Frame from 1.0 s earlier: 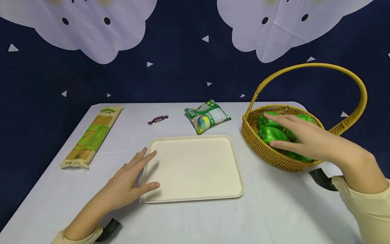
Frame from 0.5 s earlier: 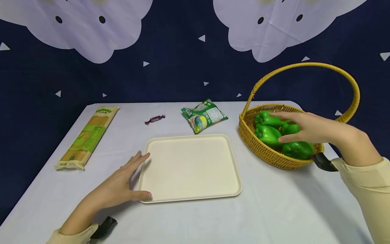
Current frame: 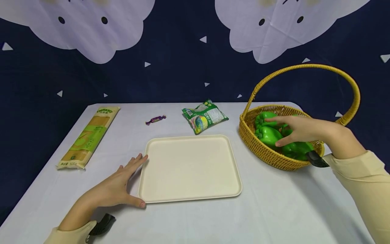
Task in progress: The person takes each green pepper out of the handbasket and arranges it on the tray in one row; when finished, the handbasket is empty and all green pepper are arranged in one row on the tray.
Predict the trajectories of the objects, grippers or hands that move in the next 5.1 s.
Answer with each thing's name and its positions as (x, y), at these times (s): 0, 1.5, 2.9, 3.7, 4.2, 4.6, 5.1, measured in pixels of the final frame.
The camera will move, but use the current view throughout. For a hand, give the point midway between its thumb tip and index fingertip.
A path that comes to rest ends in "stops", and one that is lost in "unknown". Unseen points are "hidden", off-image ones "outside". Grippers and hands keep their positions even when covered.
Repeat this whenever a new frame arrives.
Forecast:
green bell pepper: (269, 137) (268, 136) (267, 130) (263, 123) (253, 119) (239, 119) (217, 121)
right hand: (271, 133) (266, 135) (269, 126) (267, 120) (258, 117) (245, 116) (223, 118)

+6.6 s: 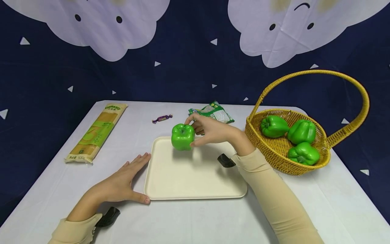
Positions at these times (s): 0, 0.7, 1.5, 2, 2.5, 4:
green bell pepper: (183, 137) (167, 148) (161, 152) stops
right hand: (189, 136) (172, 146) (166, 151) (165, 152) (166, 152) (204, 137)

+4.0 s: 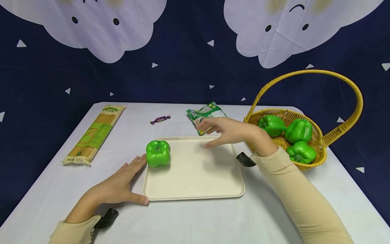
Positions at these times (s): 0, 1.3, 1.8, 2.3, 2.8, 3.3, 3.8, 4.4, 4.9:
right hand: (202, 138) (248, 118) (260, 116) (264, 113) (267, 121) (267, 124) stops

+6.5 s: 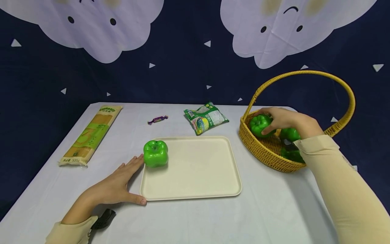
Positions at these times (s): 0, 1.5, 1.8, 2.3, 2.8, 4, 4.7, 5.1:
green bell pepper: (262, 126) (266, 115) (261, 116) (248, 121) (236, 127) (218, 136) (210, 137) (201, 139)
right hand: (259, 125) (264, 114) (258, 116) (246, 121) (234, 126) (216, 135) (208, 137) (199, 139)

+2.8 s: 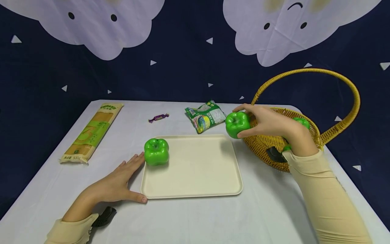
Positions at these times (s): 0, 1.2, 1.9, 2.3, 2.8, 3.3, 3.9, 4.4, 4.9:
green bell pepper: (238, 125) (219, 134) (211, 136) (202, 138) (194, 144) (189, 147) (185, 148) stops
right hand: (236, 125) (218, 134) (209, 136) (200, 138) (192, 145) (188, 147) (184, 149) (182, 150) (181, 150)

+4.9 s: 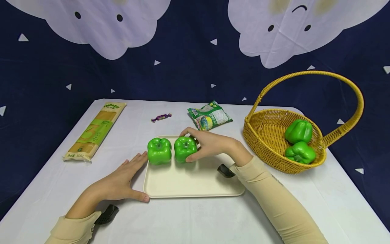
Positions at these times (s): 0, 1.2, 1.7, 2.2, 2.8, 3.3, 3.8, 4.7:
right hand: (184, 150) (183, 149) (186, 147) (199, 142) (227, 133) (251, 126) (274, 128) (288, 132)

